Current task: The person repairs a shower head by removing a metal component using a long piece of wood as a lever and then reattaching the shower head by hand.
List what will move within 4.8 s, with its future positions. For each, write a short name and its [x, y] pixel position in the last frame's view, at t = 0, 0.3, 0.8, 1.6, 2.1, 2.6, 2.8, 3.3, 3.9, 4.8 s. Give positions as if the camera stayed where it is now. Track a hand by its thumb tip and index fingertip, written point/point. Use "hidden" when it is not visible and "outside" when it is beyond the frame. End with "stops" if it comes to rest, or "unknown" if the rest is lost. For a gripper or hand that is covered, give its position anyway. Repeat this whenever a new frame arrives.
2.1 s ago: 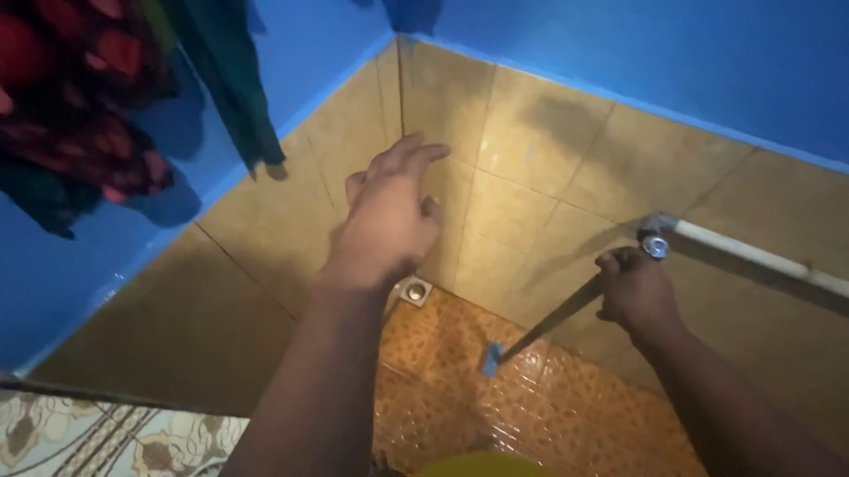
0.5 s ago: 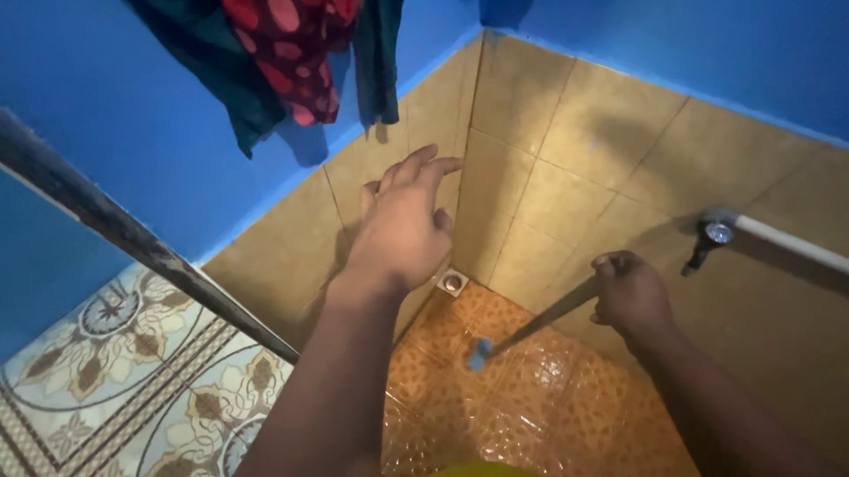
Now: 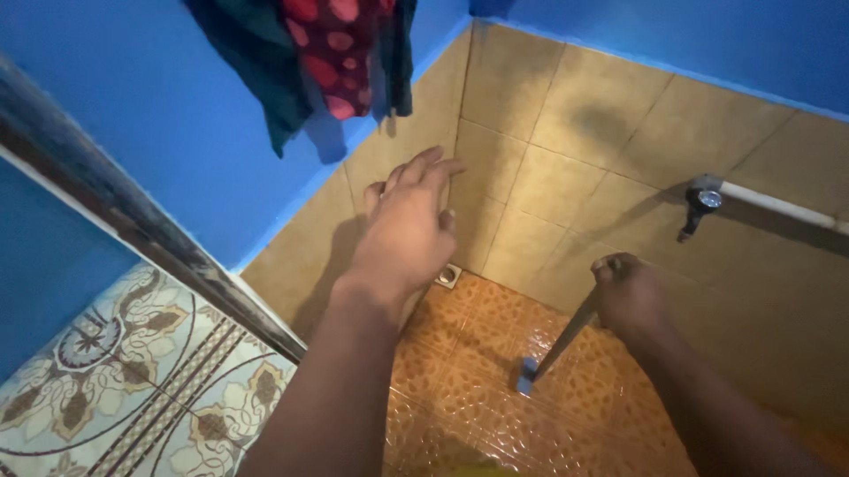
long wooden-handled scrub brush with blue head: [570, 329] [545, 327] [577, 326] [828, 450] outside outside outside [800, 394] [841, 417] outside
left hand: [441, 221]/[458, 166] [452, 231]/[468, 174] [513, 242]/[534, 186] [776, 274]/[838, 234] outside outside outside [830, 215]/outside outside outside
right hand: [594, 264]/[599, 268] [601, 271]/[600, 273] [653, 278]/[648, 286] outside outside outside outside outside outside outside

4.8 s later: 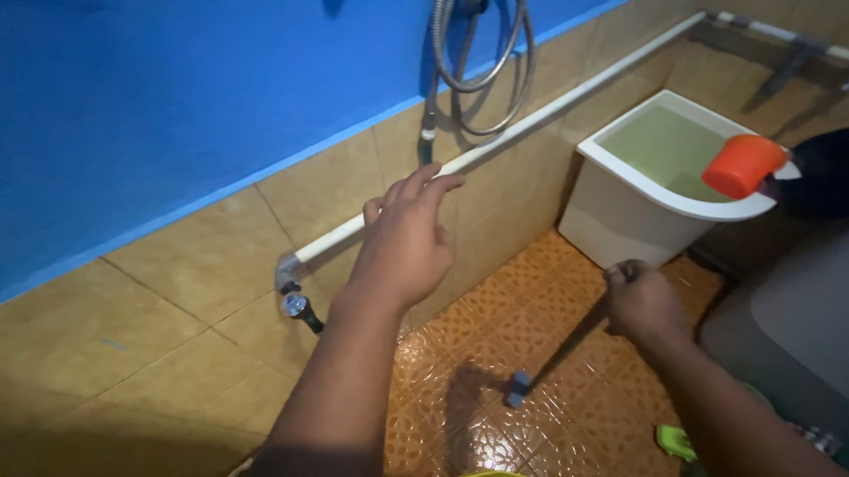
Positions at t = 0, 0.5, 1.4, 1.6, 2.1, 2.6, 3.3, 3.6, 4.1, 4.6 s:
long wooden-handled scrub brush with blue head: [570, 342] [540, 305] [575, 321] [542, 303] [497, 274] [536, 306] [564, 325] [531, 297] [507, 267] [552, 293]
left hand: [432, 235]/[455, 181] [449, 232]/[471, 176] [445, 203]/[469, 151] [424, 186]/[448, 135] [402, 165]/[428, 117] [423, 177]/[454, 131] [448, 180]/[477, 135] [422, 166]/[452, 121] [421, 154]/[451, 109] [448, 160]/[477, 115]
right hand: [607, 268]/[611, 281] [607, 254]/[602, 264] [606, 253]/[612, 259] [587, 244]/[591, 251] [562, 232]/[561, 241] [593, 261]/[593, 275] [621, 267]/[623, 282] [603, 257]/[601, 266] [591, 239]/[588, 244] [608, 243]/[608, 254]

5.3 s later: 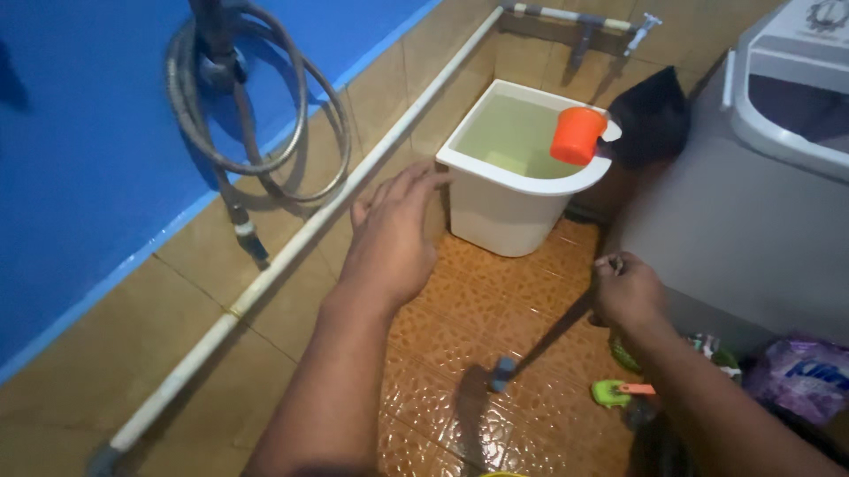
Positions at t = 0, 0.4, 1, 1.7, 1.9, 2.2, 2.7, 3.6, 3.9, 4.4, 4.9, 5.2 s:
long wooden-handled scrub brush with blue head: [560, 327] [488, 287] [504, 293] [569, 329] [554, 318] [506, 289] [465, 268] [564, 325] [530, 303] [473, 259] [515, 286] [554, 324]
left hand: [413, 241]/[446, 181] [394, 200]/[409, 149] [397, 192]/[413, 148] [449, 198]/[467, 152] [438, 199]/[455, 151] [403, 186]/[422, 141] [382, 169]/[402, 127] [447, 187]/[468, 144] [428, 183]/[446, 140] [408, 176]/[427, 132] [432, 178]/[450, 135] [446, 178]/[466, 136]
right hand: [596, 261]/[597, 266] [550, 240]/[547, 243] [557, 242]/[560, 253] [610, 269]/[618, 278] [594, 260]/[602, 266] [550, 238]/[554, 249] [530, 226]/[531, 232] [597, 261]/[610, 265] [571, 251]/[580, 260] [551, 230]/[547, 238] [571, 236]/[575, 245] [596, 263]/[610, 271]

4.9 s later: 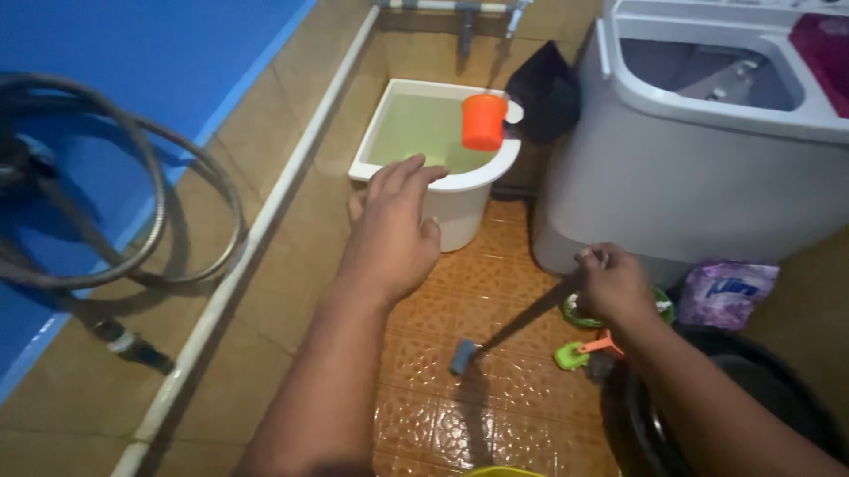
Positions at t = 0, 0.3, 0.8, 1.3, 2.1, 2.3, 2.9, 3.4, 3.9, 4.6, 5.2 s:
long wooden-handled scrub brush with blue head: [529, 314] [575, 341] [545, 327] [487, 311] [542, 330] [550, 339] [510, 317] [470, 308] [515, 327] [578, 356] [492, 308]
left hand: [427, 228]/[438, 172] [442, 224]/[455, 169] [421, 209]/[435, 158] [409, 206]/[430, 156] [423, 205]/[434, 154] [422, 203]/[436, 152] [398, 196]/[415, 146] [374, 201]/[392, 151] [405, 201]/[426, 153] [448, 206]/[466, 158] [393, 187]/[411, 140]
right hand: [580, 249]/[582, 255] [606, 268]/[617, 270] [582, 271]/[591, 272] [548, 266]/[548, 273] [567, 271]/[572, 278] [569, 266]/[580, 271] [535, 267]/[539, 273] [523, 271]/[520, 270] [552, 275]/[555, 281] [589, 289]/[601, 294] [537, 262]/[533, 270]

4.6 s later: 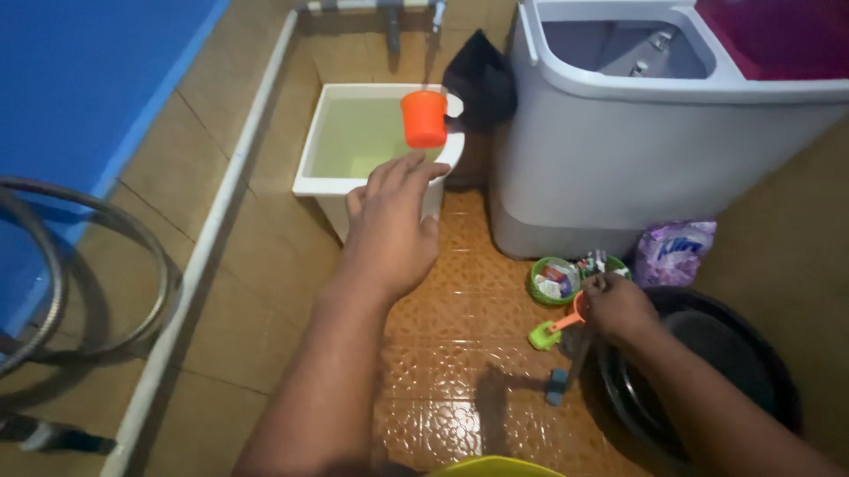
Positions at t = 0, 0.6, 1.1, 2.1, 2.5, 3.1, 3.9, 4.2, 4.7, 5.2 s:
long wooden-handled scrub brush with blue head: [580, 352] [486, 315] [448, 274] [491, 271] [452, 266] [440, 259] [480, 270] [462, 274] [427, 263] [450, 262]
left hand: [427, 222]/[440, 169] [363, 208]/[377, 155] [355, 194]/[367, 141] [369, 182]/[377, 116] [361, 183]/[361, 119] [356, 181]/[354, 117] [370, 172]/[374, 113] [372, 175]/[377, 116] [368, 174]/[368, 114] [366, 171]/[365, 117]
right hand: [583, 282]/[595, 285] [527, 262]/[524, 270] [499, 214]/[499, 219] [511, 205]/[512, 213] [494, 205]/[494, 215] [491, 198]/[496, 208] [492, 205]/[504, 211] [487, 213]/[491, 223] [474, 208]/[474, 222] [486, 213]/[493, 220]

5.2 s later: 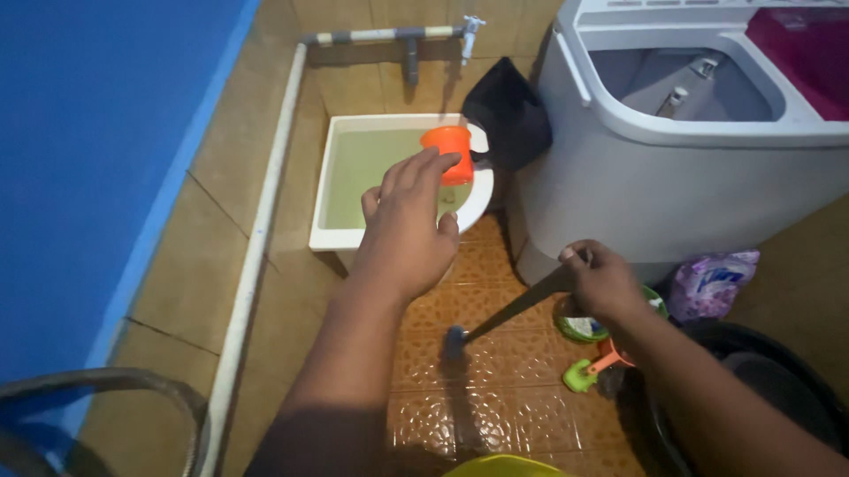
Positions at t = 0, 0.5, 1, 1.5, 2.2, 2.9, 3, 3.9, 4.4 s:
long wooden-handled scrub brush with blue head: [519, 305] [561, 323] [507, 314] [468, 293] [541, 291] [457, 297] [449, 298] [541, 292] [502, 301]
left hand: [449, 222]/[448, 158] [447, 220]/[450, 158] [431, 223]/[430, 157] [419, 221]/[417, 154] [415, 221]/[410, 155] [377, 234]/[370, 166] [377, 232]/[368, 165] [405, 223]/[399, 154] [365, 229]/[359, 167]
right hand: [562, 251]/[565, 257] [571, 259]/[575, 266] [540, 255]/[540, 265] [526, 234]/[523, 243] [550, 229]/[555, 234] [500, 229]/[501, 236] [500, 231]/[501, 237] [558, 227]/[563, 233] [522, 243]/[528, 247]

